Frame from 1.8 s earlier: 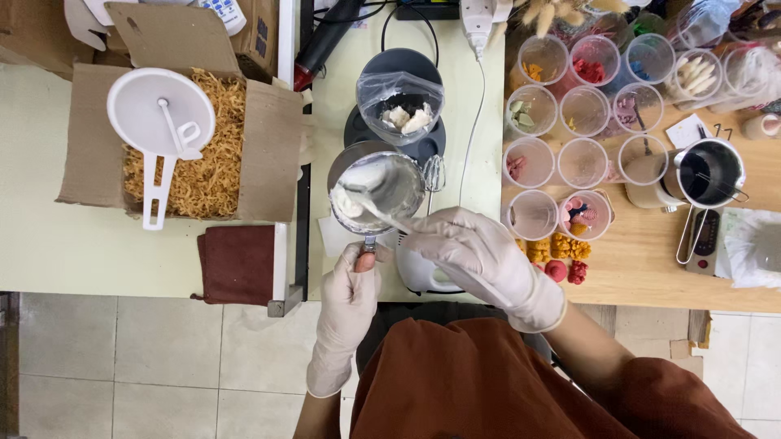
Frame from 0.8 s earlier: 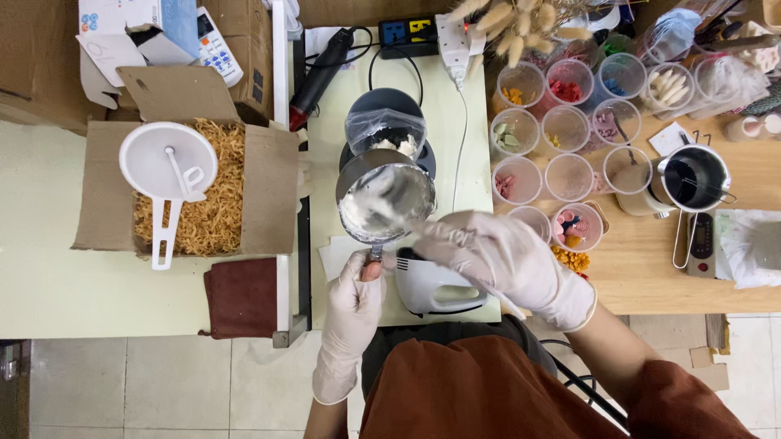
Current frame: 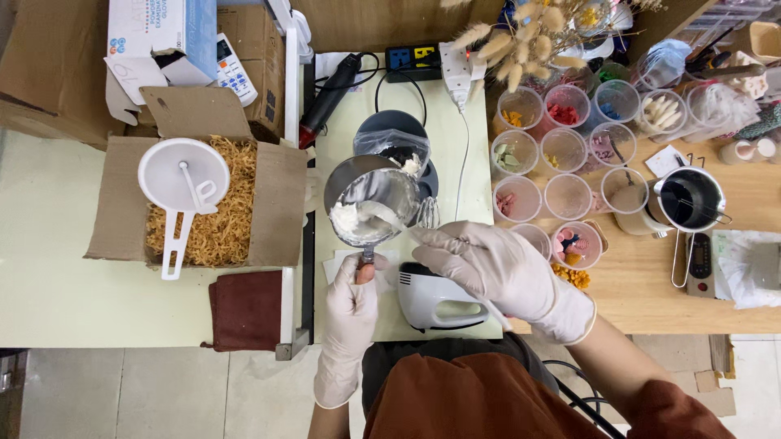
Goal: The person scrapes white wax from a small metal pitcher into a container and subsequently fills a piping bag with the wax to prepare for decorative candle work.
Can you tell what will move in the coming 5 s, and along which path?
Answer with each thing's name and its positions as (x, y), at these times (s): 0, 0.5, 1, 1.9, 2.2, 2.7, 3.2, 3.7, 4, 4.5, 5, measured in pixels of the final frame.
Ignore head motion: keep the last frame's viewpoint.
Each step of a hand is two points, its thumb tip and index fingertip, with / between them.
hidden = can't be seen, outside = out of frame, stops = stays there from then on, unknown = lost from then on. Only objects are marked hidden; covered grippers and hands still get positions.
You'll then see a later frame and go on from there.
small metal pitcher with wooden handle: (371, 201) (371, 202) (365, 196) (342, 284) (351, 288) (356, 282) (332, 267) stops
long white plastic spoon: (433, 259) (448, 243) (426, 253) (492, 190) (474, 187) (480, 181) (434, 210) (451, 227) (467, 217) (461, 201) (476, 218)
left hand: (371, 268)/(380, 263) (380, 272)/(381, 258) (382, 262)/(372, 243) (346, 338)/(372, 338) (370, 338)/(380, 336) (383, 328)/(370, 331) (419, 192)/(334, 151) (425, 177)/(349, 141) (425, 179)/(352, 142) (439, 173)/(360, 156) (438, 172)/(360, 155)
right hand: (455, 270)/(419, 249) (441, 242)/(429, 239) (423, 244)/(413, 239) (503, 190)/(497, 188) (491, 186)/(477, 185) (496, 180)/(482, 176) (441, 234)/(421, 213) (464, 253)/(437, 232) (477, 246)/(479, 232) (463, 202)/(458, 198) (473, 217)/(470, 215)

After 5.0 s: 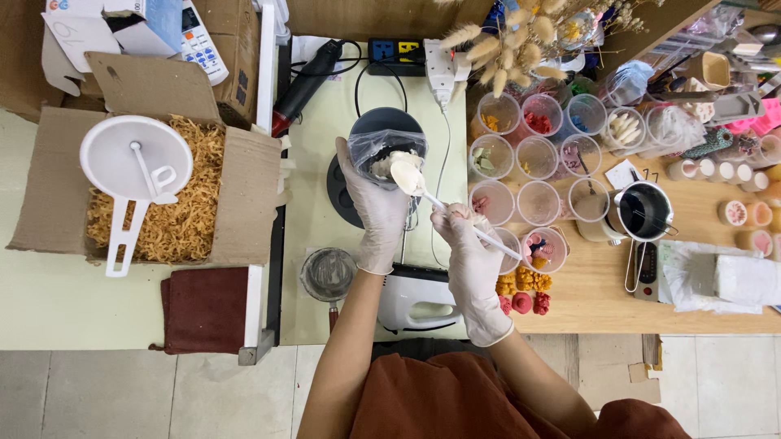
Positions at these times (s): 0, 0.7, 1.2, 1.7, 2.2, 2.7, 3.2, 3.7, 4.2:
small metal pitcher with wooden handle: (330, 274) (330, 274) (330, 274) (330, 274) (330, 274) (330, 274) (304, 289) (285, 300) (225, 365)
long white plastic spoon: (458, 217) (450, 192) (440, 211) (482, 202) (468, 191) (492, 209) (492, 204) (395, 271) (322, 280)
left hand: (421, 167)/(340, 143) (419, 168)/(342, 141) (414, 171)/(342, 144) (418, 173)/(341, 142) (419, 170)/(342, 142) (418, 169)/(342, 143) (354, 246)/(325, 220) (311, 313)/(333, 310) (299, 333)/(312, 329)
right hand: (455, 216)/(452, 214) (466, 188)/(449, 180) (444, 208)/(439, 204) (487, 202)/(481, 201) (469, 190)/(464, 183) (493, 207)/(489, 200) (508, 207)/(495, 199) (393, 274)/(384, 267) (355, 283)/(323, 280)

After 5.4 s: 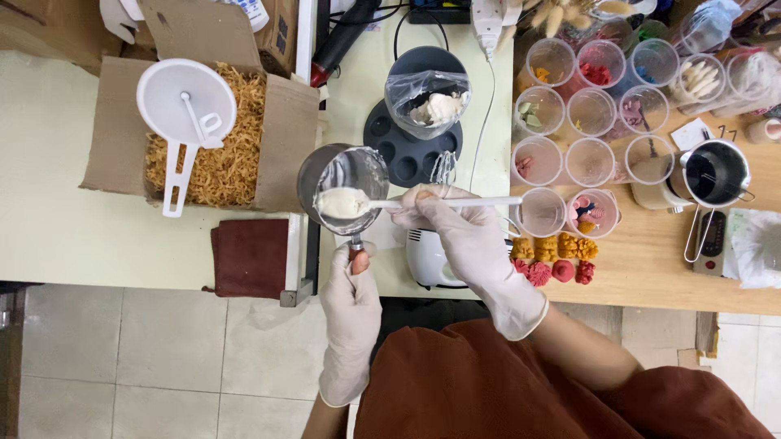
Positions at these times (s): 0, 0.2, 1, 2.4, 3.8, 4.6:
small metal pitcher with wooden handle: (344, 189) (345, 188) (438, 168) (452, 174) (448, 169) (440, 182)
long white plastic spoon: (421, 204) (429, 205) (555, 203) (564, 189) (490, 255) (514, 265)
left hand: (365, 258)/(363, 242) (374, 262)/(369, 242) (432, 238)/(449, 247) (449, 250)/(454, 245) (445, 256)/(439, 229) (405, 245)/(421, 258)
right hand: (424, 200)/(410, 203) (427, 206)/(417, 197) (535, 190)/(541, 176) (551, 181)/(539, 178) (495, 257)/(472, 226) (510, 266)/(507, 224)

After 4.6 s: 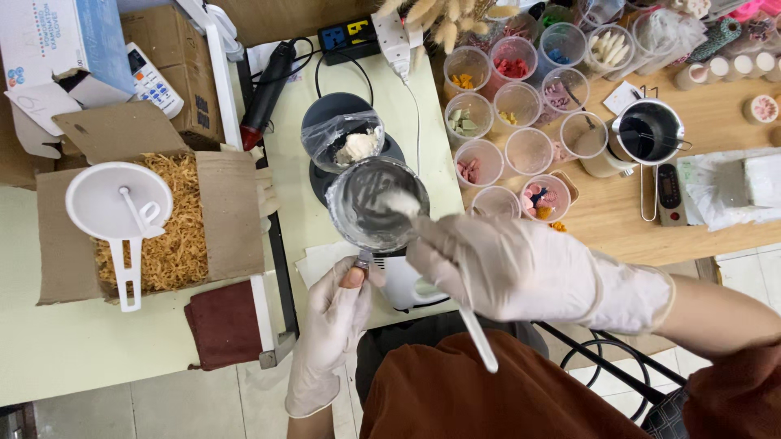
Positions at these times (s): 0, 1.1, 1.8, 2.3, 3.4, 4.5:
small metal pitcher with wooden handle: (378, 205) (376, 211) (361, 195) (335, 191) (342, 184) (341, 186)
long white plastic spoon: (444, 274) (427, 280) (416, 240) (431, 224) (438, 208) (424, 222)
left hand: (357, 272)/(379, 280) (352, 280)/(377, 287) (376, 265)/(374, 249) (376, 249)/(356, 220) (371, 251)/(359, 239) (365, 248)/(360, 243)
right hand: (444, 275)/(426, 238) (413, 291)/(374, 253) (427, 253)/(422, 240) (424, 214)/(403, 221) (437, 207)/(410, 191) (417, 226)/(406, 217)

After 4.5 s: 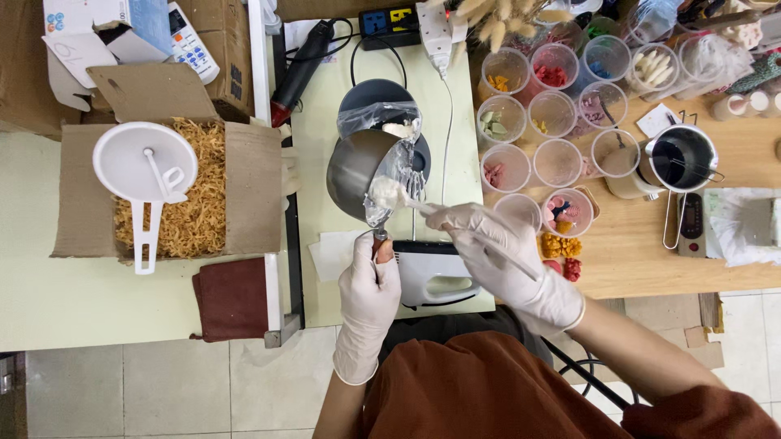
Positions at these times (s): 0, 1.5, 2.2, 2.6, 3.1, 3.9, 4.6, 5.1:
small metal pitcher with wooden handle: (370, 178) (342, 188) (348, 173) (351, 170) (344, 170) (353, 180) (351, 172) (365, 173)
long white plastic spoon: (455, 226) (416, 249) (429, 187) (442, 162) (436, 158) (410, 197) (426, 207) (431, 241)
left hand: (387, 244)/(382, 237) (376, 241)/(368, 218) (377, 243)/(375, 230) (383, 241)/(379, 232) (377, 242)/(371, 230) (370, 251)/(382, 252) (363, 245)/(381, 256) (364, 250)/(378, 260)
right hand: (447, 229)/(438, 219) (410, 252)/(403, 241) (416, 195)/(412, 185) (424, 164)/(426, 162) (412, 158)/(418, 158) (411, 201)/(386, 178) (426, 212)/(405, 195) (434, 243)/(398, 232)

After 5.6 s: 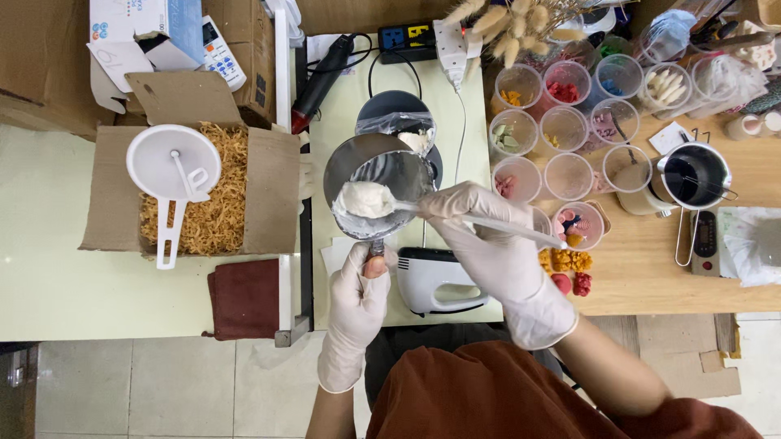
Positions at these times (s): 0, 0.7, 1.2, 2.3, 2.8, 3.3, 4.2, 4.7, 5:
small metal pitcher with wooden handle: (377, 185) (332, 267) (350, 261) stops
long white plastic spoon: (453, 216) (487, 170) (447, 202) (434, 218) (457, 237) (478, 168) (486, 196) (501, 215) (465, 235)
left hand: (384, 259)/(389, 257) (344, 307)/(363, 311) (363, 306)/(323, 293) (412, 150)/(363, 136) (416, 153)/(358, 137) (429, 157)/(356, 137) (429, 156)/(358, 138) (383, 266)/(355, 246) (354, 304)/(370, 310)
right hand: (431, 215)/(437, 217) (494, 160)/(484, 158) (443, 198)/(448, 194) (447, 244)/(433, 217) (471, 260)/(451, 231) (475, 168)/(476, 157) (479, 188)/(480, 191) (510, 215)/(506, 210) (458, 239)/(458, 230)

